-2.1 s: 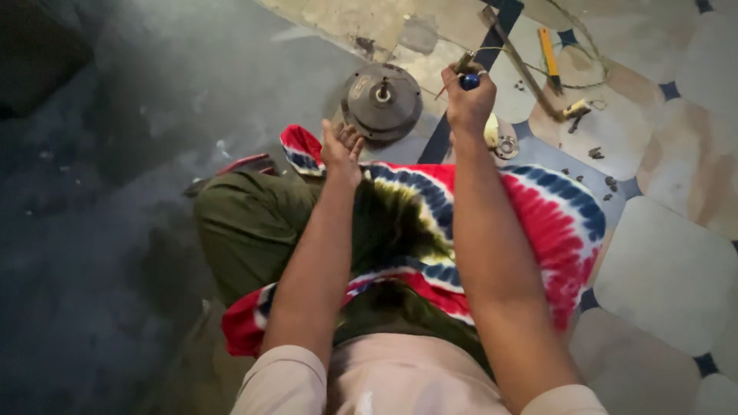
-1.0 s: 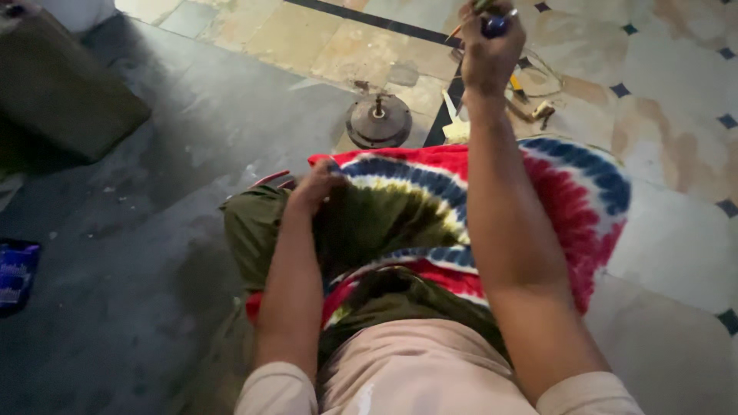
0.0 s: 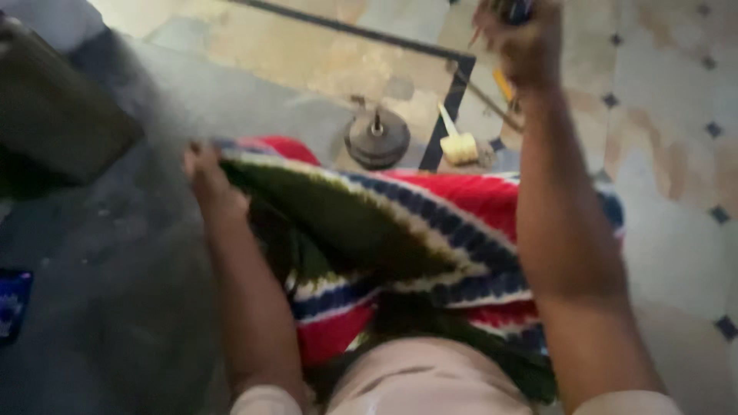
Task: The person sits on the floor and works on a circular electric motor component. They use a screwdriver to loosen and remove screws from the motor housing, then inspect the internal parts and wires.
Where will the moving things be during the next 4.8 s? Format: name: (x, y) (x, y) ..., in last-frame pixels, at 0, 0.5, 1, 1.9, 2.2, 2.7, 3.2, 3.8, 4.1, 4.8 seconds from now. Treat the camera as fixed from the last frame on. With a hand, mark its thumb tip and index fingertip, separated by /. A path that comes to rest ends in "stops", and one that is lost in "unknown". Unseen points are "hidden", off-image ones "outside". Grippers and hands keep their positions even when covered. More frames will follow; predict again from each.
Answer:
round grey fan motor: (376, 138) (376, 138) (376, 138) (376, 138) (376, 138) (376, 138) (376, 138) (321, 96) (310, 80) (315, 96)
blue-handled screwdriver: (453, 77) (435, 92) (441, 90) hidden hidden (407, 152) (387, 158) (379, 158) (377, 166) (380, 155)
small tester screwdriver with orange shaft: (433, 75) (421, 92) (423, 97) hidden hidden (400, 204) stops
red, green and blue tie-dye cloth: (415, 242) (419, 240) (421, 265) (405, 276) (400, 281) (390, 282) stops
left hand: (206, 147)/(203, 145) (328, 164)/(333, 157) (385, 232)/(383, 232) (345, 198)/(346, 193) (368, 225)/(363, 231) (344, 209)/(341, 214) (293, 155)/(291, 148) (293, 158)/(296, 147) (291, 158)/(289, 141) (302, 165)/(298, 151)

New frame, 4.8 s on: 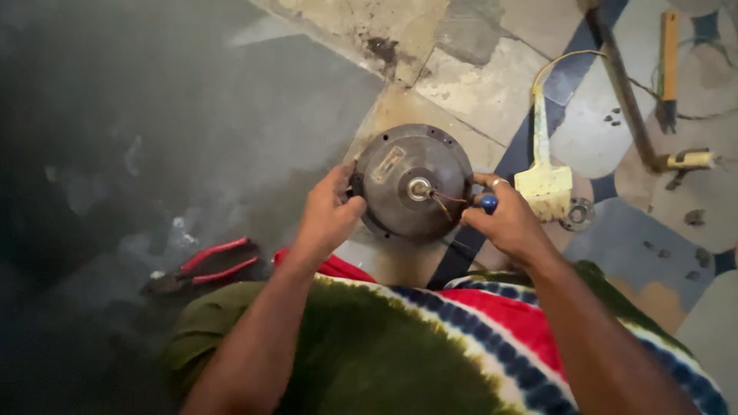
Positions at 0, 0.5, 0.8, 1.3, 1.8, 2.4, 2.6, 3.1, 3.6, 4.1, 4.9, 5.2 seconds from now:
round grey fan motor: (413, 184) (410, 194) (423, 203) (422, 205) (418, 204) (422, 195) (424, 193) (428, 190) (417, 197) (410, 200) (403, 253) (399, 255)
blue-handled screwdriver: (488, 204) (499, 205) (586, 187) (631, 265) (558, 251) (544, 274) (545, 270) (537, 280) (600, 290) (499, 235) (465, 313) (442, 335)
left hand: (359, 201)/(359, 165) (350, 205)/(352, 173) (360, 209)/(352, 185) (363, 187)/(363, 183) (361, 189)/(360, 182) (366, 182)/(366, 175) (370, 182)/(371, 175) (374, 178)/(373, 171) (365, 183)/(361, 176) (354, 183)/(356, 169) (352, 175)/(369, 189) (372, 195)/(397, 189)
right hand: (464, 218)/(472, 183) (485, 208)/(486, 184) (591, 176)/(588, 161) (625, 256)/(616, 256) (582, 287)/(574, 253) (559, 303)/(547, 264) (557, 295)/(551, 264) (556, 309)/(552, 278) (587, 300)/(573, 272) (493, 241)/(484, 225) (446, 310)/(451, 298) (430, 340)/(418, 322)

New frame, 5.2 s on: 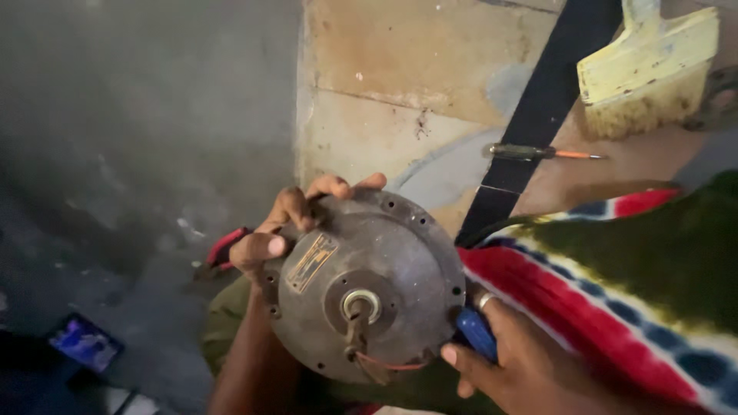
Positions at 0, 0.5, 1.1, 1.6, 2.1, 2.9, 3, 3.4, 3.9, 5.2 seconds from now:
round grey fan motor: (364, 286) (371, 268) (370, 279) (374, 284) (372, 282) (369, 281) (373, 282) (374, 278) (362, 275) (354, 262)
blue-handled screwdriver: (475, 332) (480, 319) (478, 332) (475, 332) (476, 331) (478, 318) (478, 317) (478, 307) (466, 289) (482, 307)
left hand: (277, 244)/(310, 225) (280, 241)/(304, 235) (276, 251)/(301, 238) (284, 260)/(312, 251) (277, 258)/(302, 252) (267, 276)/(290, 268) (270, 278)/(292, 271) (270, 279)/(292, 272) (262, 305)/(267, 177) (236, 312)/(234, 173)
right hand: (448, 351)/(449, 305) (452, 338)/(455, 312) (455, 351)/(438, 317) (455, 351)/(448, 327) (453, 351)/(442, 322) (452, 338)/(447, 308) (453, 337)/(447, 307) (453, 332)/(447, 307) (429, 310)/(429, 279) (436, 291)/(436, 278)

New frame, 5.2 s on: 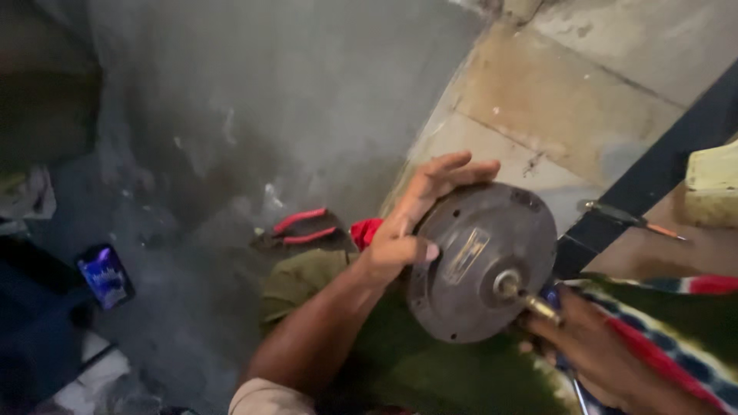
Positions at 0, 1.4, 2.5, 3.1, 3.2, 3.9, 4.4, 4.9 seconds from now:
round grey fan motor: (482, 263) (483, 238) (500, 227) (491, 228) (487, 237) (484, 239) (489, 235) (493, 237)
blue-handled screwdriver: (560, 346) (564, 334) (623, 354) (638, 354) (687, 354) outside outside outside
left hand: (429, 257)/(462, 156) (434, 221)/(463, 155) (425, 157)/(422, 129) (446, 233)/(427, 156) (448, 232)/(428, 160) (476, 224)/(437, 161) (482, 221)/(435, 161) (488, 230)/(444, 162)
right hand: (520, 319)/(517, 309) (522, 307)/(517, 286) (601, 283)/(577, 246) (612, 274)/(598, 250) (655, 281)/(650, 258) outside outside outside

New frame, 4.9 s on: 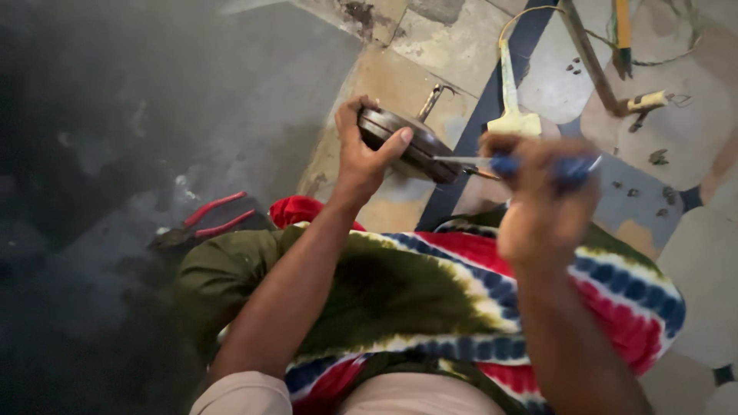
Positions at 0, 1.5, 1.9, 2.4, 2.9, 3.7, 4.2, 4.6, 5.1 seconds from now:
round grey fan motor: (409, 145) (421, 149) (422, 151) (421, 146) (411, 138) (406, 123) (397, 125) (395, 127) (389, 126)
blue-handled screwdriver: (521, 166) (458, 130) (441, 136) (467, 103) (580, 143) (467, 160) (436, 172) (440, 167) (438, 166)
left hand: (408, 137)/(371, 102) (448, 156)/(380, 101) (445, 159)/(382, 101) (445, 159)/(382, 99) (417, 139)/(367, 93) (354, 104)/(350, 87) (343, 94)/(348, 81) (345, 97)/(344, 85) (337, 94)/(341, 86)
right hand: (534, 145)/(532, 144) (413, 122)/(432, 115) (411, 138)/(415, 125) (431, 113)/(435, 105) (543, 134)/(547, 130) (451, 168)/(465, 145) (440, 176)/(442, 154) (430, 172)/(439, 147) (429, 170)/(438, 146)

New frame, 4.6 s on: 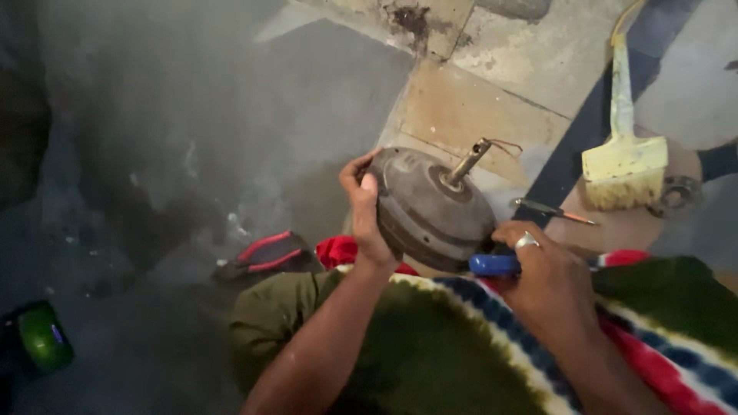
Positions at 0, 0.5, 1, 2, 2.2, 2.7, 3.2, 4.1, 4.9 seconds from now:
round grey fan motor: (434, 210) (428, 205) (428, 205) (433, 199) (430, 197) (429, 201) (430, 202) (425, 197) (414, 189)
blue-handled screwdriver: (496, 265) (495, 259) (496, 258) (670, 335) (640, 331) (627, 314) (573, 350) (598, 281) (595, 225)
left hand: (366, 178)/(372, 152) (356, 174)/(370, 153) (364, 185)/(362, 155) (382, 208)/(359, 155) (375, 205)/(356, 157) (371, 209)/(357, 158) (372, 207)/(360, 157) (418, 222)/(343, 158) (377, 204)/(338, 144)
right hand: (480, 269)/(497, 236) (481, 263)/(497, 230) (495, 258)/(498, 228) (671, 341)/(647, 305) (632, 331)/(620, 299) (618, 312)/(610, 288) (576, 312)/(565, 297) (588, 269)/(563, 256) (596, 207)/(566, 208)

